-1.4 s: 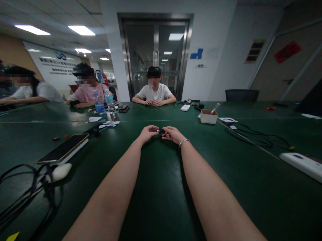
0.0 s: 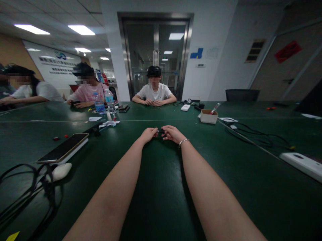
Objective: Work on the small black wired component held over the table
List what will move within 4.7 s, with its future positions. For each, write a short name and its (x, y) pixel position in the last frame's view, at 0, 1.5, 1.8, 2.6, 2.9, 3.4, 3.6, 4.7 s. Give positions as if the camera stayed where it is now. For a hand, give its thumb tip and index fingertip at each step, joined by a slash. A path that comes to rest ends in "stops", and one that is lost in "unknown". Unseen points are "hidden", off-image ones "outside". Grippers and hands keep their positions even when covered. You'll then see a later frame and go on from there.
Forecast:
left hand: (159, 128)/(157, 134) (158, 127)/(157, 134) (158, 127)/(157, 134) (158, 127)/(157, 134) (158, 127)/(157, 134) (157, 127)/(157, 134) (157, 127)/(157, 134) (157, 127)/(157, 128)

